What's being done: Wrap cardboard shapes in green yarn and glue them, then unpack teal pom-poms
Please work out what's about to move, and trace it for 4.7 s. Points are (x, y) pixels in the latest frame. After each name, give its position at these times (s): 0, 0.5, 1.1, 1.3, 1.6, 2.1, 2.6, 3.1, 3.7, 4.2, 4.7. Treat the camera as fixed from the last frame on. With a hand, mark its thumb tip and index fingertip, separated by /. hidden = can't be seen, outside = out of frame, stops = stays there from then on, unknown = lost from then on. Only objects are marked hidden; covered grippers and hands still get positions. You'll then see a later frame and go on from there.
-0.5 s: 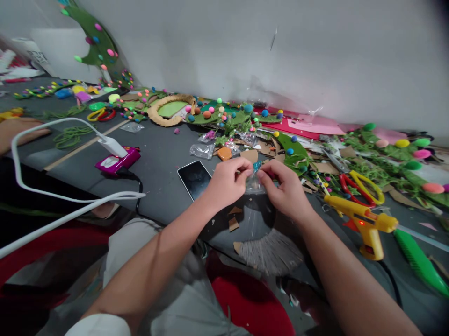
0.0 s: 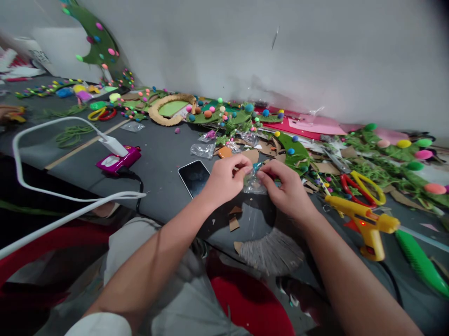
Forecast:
small clear plastic bag with teal pom-poms: (254, 177) (254, 167) (256, 177) (256, 178) (255, 167) (254, 172) (252, 175) stops
left hand: (245, 168)/(248, 171) (244, 165)/(246, 168) (250, 168)/(250, 172) (250, 167)/(250, 172) (244, 161)/(243, 164) (259, 171)/(253, 162) (257, 172)/(252, 164) (255, 169)/(253, 162) (251, 174)/(257, 167) (253, 174)/(257, 165) (256, 172)/(257, 164)
right hand: (260, 173)/(260, 179) (266, 169)/(266, 175) (263, 173)/(265, 178) (263, 173)/(265, 179) (268, 168)/(269, 175) (266, 167)/(264, 171) (260, 173)/(254, 165) (263, 168)/(260, 168) (263, 174)/(261, 176) (268, 170)/(264, 170) (262, 170)/(259, 172)

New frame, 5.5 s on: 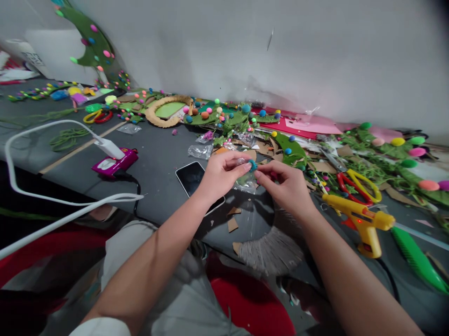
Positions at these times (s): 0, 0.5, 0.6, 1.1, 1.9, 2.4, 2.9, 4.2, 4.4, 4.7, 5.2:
small clear plastic bag with teal pom-poms: (248, 175) (247, 177) (248, 177) (249, 180) (248, 180) (249, 180) (251, 181) (252, 163) (252, 165) (252, 181) (253, 177)
left hand: (253, 166)/(252, 159) (251, 171)/(252, 164) (251, 172)/(253, 166) (248, 177)/(256, 173) (249, 177)/(256, 172) (251, 173)/(254, 168) (253, 174)/(254, 167) (246, 162)/(247, 147) (248, 161)/(246, 153) (257, 174)/(249, 167) (256, 174)/(256, 161)
right hand: (256, 173)/(255, 173) (267, 169)/(262, 168) (264, 173)/(257, 170) (259, 179)/(255, 180) (259, 180)/(256, 181) (265, 173)/(264, 177) (267, 167)/(266, 170) (262, 170)/(264, 179) (268, 172)/(260, 164) (269, 164)/(258, 160) (257, 172)/(257, 178)

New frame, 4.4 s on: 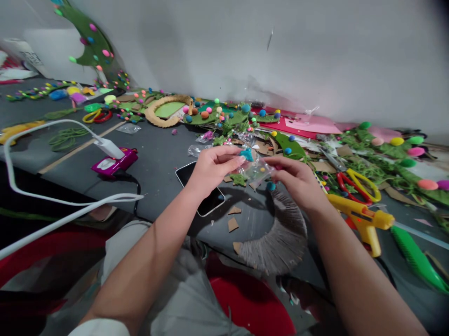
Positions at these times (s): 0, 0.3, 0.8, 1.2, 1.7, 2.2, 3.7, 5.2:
small clear plastic bag with teal pom-poms: (252, 164) (252, 181) (253, 177) (244, 176) (242, 180) (252, 175) (258, 173) (256, 177)
left hand: (248, 160)/(246, 153) (257, 173)/(249, 166) (256, 174)/(256, 161) (257, 172)/(246, 164) (256, 170)/(250, 163) (255, 166)/(256, 157) (255, 169)/(254, 157) (253, 165)/(252, 167)
right hand: (268, 172)/(260, 164) (269, 164)/(258, 160) (257, 172)/(257, 178) (261, 167)/(260, 174) (261, 167)/(260, 174) (257, 171)/(256, 175) (263, 165)/(266, 176) (262, 168)/(264, 176)

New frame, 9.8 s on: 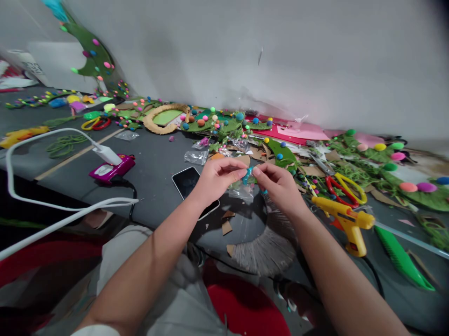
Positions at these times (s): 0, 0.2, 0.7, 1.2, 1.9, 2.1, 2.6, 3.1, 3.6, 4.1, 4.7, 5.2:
small clear plastic bag with teal pom-poms: (245, 184) (245, 184) (242, 182) (244, 181) (234, 165) (234, 166) (238, 167) (239, 167) (243, 167) (245, 173) stops
left hand: (250, 173)/(248, 171) (250, 174)/(247, 170) (247, 170)/(244, 165) (247, 170)/(246, 164) (227, 153)/(228, 155) (232, 155)/(235, 154) (248, 173)/(243, 150) (251, 176)/(247, 155) (245, 166)/(245, 152) (242, 168)/(238, 161) (241, 166)/(240, 161) (245, 169)/(241, 163)
right hand: (252, 169)/(254, 179) (250, 170)/(253, 180) (251, 171)/(251, 176) (253, 171)/(253, 175) (242, 178)/(246, 179) (244, 177)/(247, 177) (251, 173)/(258, 180) (248, 175)/(244, 169) (247, 175)/(247, 163) (244, 178)/(244, 174) (250, 176)/(246, 175) (251, 175)/(245, 175)

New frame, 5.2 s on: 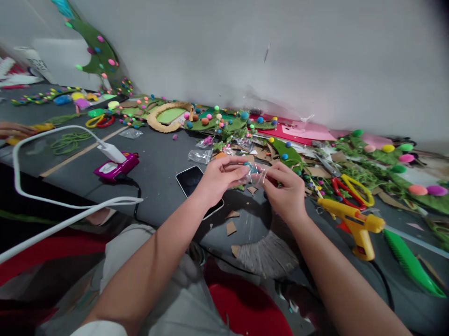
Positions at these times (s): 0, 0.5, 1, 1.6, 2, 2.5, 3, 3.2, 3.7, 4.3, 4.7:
small clear plastic bag with teal pom-poms: (255, 174) (253, 173) (256, 173) (248, 172) (241, 165) (240, 162) (240, 163) (242, 163) (253, 169) (246, 164) (247, 166)
left hand: (251, 169)/(247, 162) (246, 167)/(245, 157) (251, 170)/(248, 163) (239, 167)/(238, 159) (232, 160)/(231, 153) (229, 159)/(227, 152) (233, 158)/(231, 152) (234, 158)/(232, 153) (246, 164)/(241, 160) (240, 159)/(237, 155) (241, 161)/(238, 158)
right hand: (257, 175)/(251, 175) (256, 176)/(252, 169) (257, 174)/(254, 173) (258, 175)/(255, 171) (271, 163)/(265, 164) (280, 156)/(272, 174) (264, 167)/(259, 164) (263, 166)/(259, 171) (255, 173)/(252, 172) (267, 170)/(264, 163) (269, 166)/(267, 161)

